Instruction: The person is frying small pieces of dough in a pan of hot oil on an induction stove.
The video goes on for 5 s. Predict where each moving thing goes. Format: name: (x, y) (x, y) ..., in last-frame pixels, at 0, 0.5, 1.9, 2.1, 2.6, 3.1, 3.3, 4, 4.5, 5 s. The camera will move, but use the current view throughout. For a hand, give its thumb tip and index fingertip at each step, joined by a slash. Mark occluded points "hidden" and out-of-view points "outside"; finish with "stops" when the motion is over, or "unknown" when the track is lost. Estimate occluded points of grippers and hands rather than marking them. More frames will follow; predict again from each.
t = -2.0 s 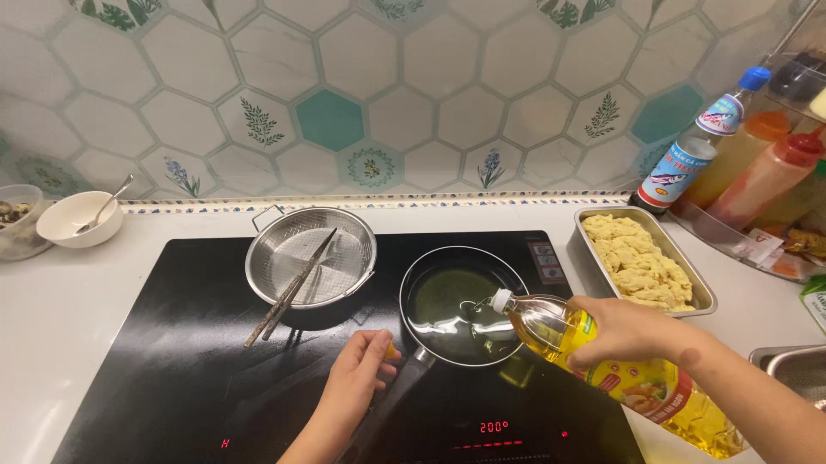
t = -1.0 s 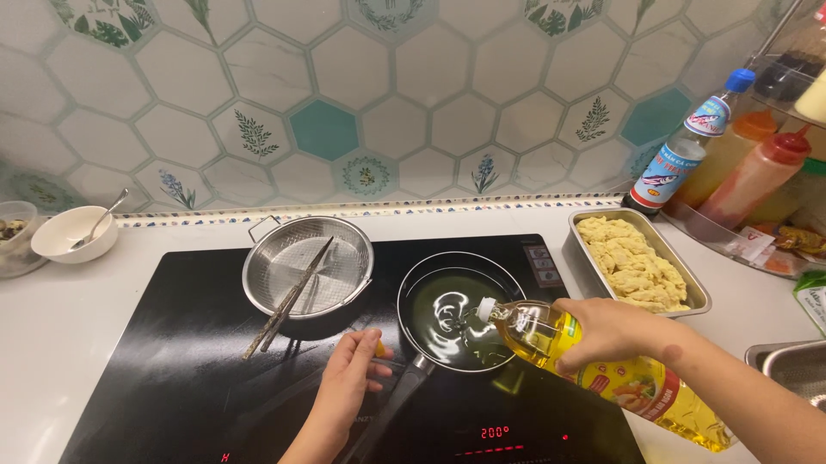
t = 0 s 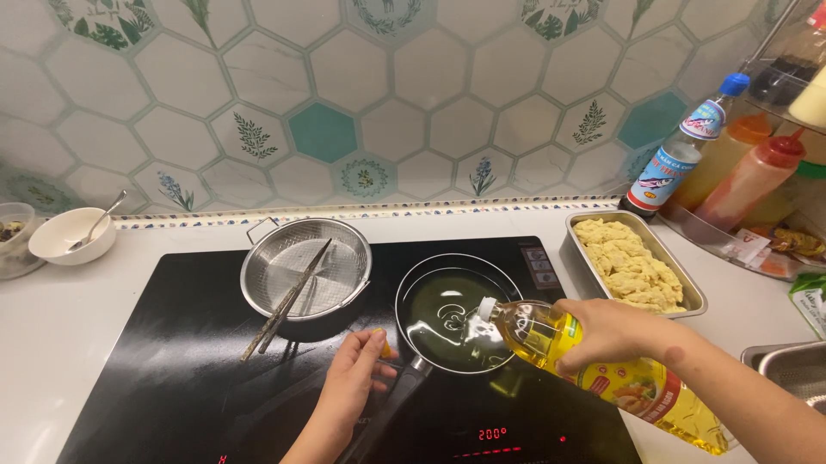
cooking oil bottle with yellow label: (607, 366) (612, 365) (606, 365) (604, 363) (578, 340) (617, 346) (657, 323) (649, 113) (636, 183) (613, 171)
yellow bottle cap: (386, 349) (385, 339) (392, 332) (396, 329) (451, 260) (502, 254) (562, 226) (688, 22) (690, 109) (657, 100)
pair of dark chopsticks: (287, 300) (287, 300) (287, 300) (287, 300) (287, 300) (287, 300) (287, 300) (287, 300) (287, 300) (335, 273)
left hand: (379, 334)/(385, 339) (376, 328)/(388, 333) (384, 316)/(392, 320) (389, 314)/(397, 318) (450, 268)/(454, 260) (496, 268)/(497, 264) (528, 262)/(547, 230) (619, 162)/(611, 152) (579, 226)/(576, 217) (317, 297)/(305, 280)
right hand: (565, 372)/(555, 321) (569, 372)/(560, 320) (566, 371)/(554, 321) (559, 371)/(554, 325) (547, 338)/(535, 283) (567, 358)/(545, 296) (613, 352)/(568, 298) (621, 131)/(659, 89) (616, 182)/(672, 167) (598, 250)/(604, 231)

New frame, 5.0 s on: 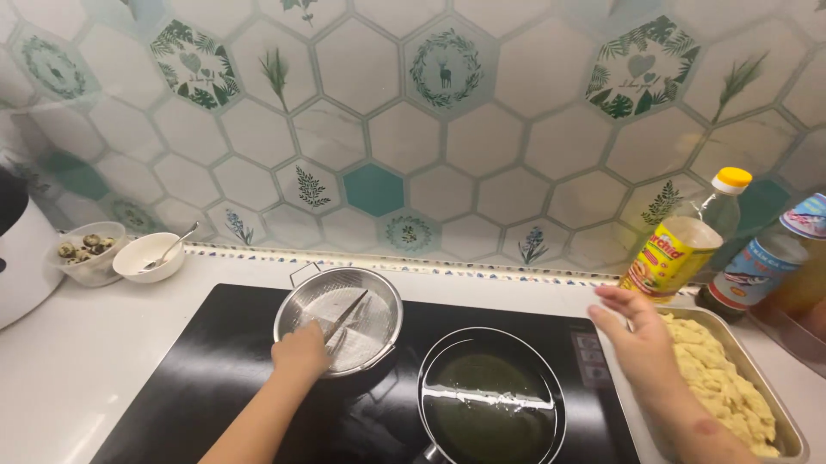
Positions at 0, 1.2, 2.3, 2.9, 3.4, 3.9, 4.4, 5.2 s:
pair of dark chopsticks: (336, 327) (537, 360) (519, 413) (523, 431) (529, 435) (533, 426) (534, 424) (543, 420)
round metal strainer: (338, 320) (319, 324) (328, 309) stops
left hand: (319, 349)/(308, 332) (285, 365)/(288, 362) outside outside/(384, 462) outside stops
right hand: (593, 313)/(599, 293) (559, 339)/(535, 337) (521, 399)/(525, 394) (522, 417)/(518, 403) (536, 417)/(529, 404) (537, 415)/(530, 401) (534, 413)/(525, 402) (549, 411)/(540, 397)

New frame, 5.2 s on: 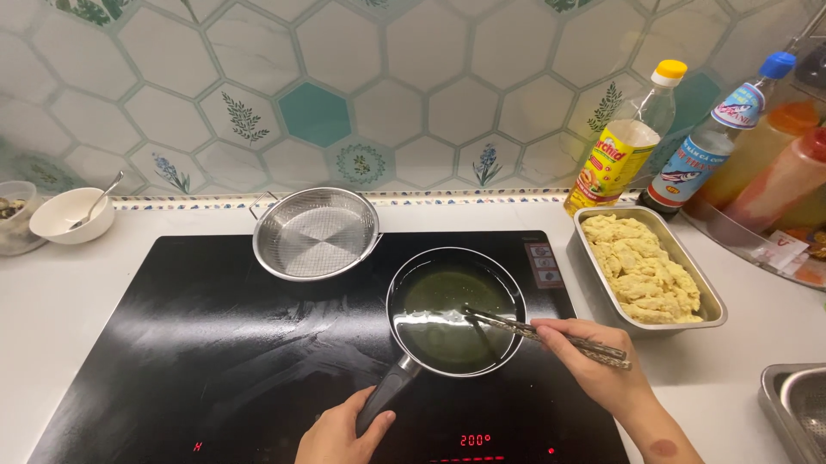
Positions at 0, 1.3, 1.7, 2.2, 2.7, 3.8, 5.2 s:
pair of dark chopsticks: (546, 336) (509, 312) (513, 323) (542, 346) (542, 347) (551, 351) (545, 353)
right hand: (548, 333)/(538, 321) (508, 312)/(500, 296) (510, 321)/(502, 309) (539, 348)/(531, 329) (539, 352)/(531, 333) (548, 352)/(541, 332) (541, 358)/(535, 338)

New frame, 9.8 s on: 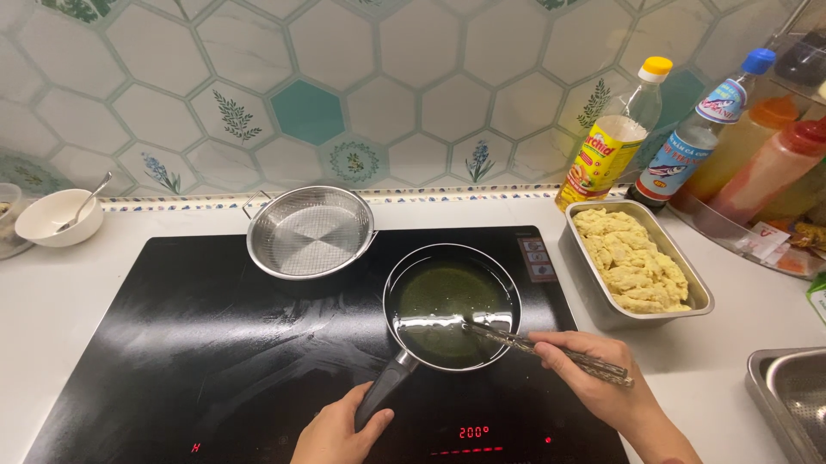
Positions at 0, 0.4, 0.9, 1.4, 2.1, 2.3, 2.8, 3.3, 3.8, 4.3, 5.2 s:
pair of dark chopsticks: (546, 351) (545, 349) (533, 329) (498, 308) (533, 304) (532, 305) (533, 307) (535, 308) (535, 310) (538, 313) (544, 318)
right hand: (545, 353)/(533, 335) (543, 353)/(533, 336) (526, 330)/(520, 317) (490, 314)/(483, 301) (516, 309)/(513, 295) (516, 311)/(513, 297) (517, 313)/(514, 298) (519, 314)/(518, 300) (519, 316)/(515, 301) (529, 314)/(520, 303) (536, 322)/(526, 307)

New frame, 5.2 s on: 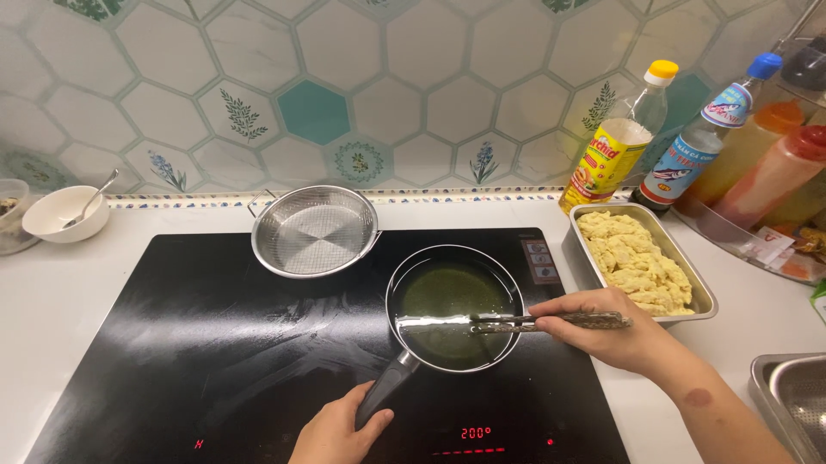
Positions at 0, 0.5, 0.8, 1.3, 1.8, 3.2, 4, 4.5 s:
pair of dark chopsticks: (549, 321) (550, 322) (552, 323) (553, 323) (556, 326) (552, 304) (536, 313) (512, 293)
left hand: (389, 416)/(374, 386) (388, 416)/(372, 388) (390, 409)/(367, 376) outside/(475, 458) outside/(481, 447) (385, 407)/(366, 413) stops
right hand: (541, 325)/(530, 311) (540, 325)/(532, 314) (543, 325)/(535, 314) (545, 325)/(538, 314) (550, 328)/(539, 315) (547, 299)/(542, 291) (534, 306)/(525, 302) (510, 285)/(504, 282)

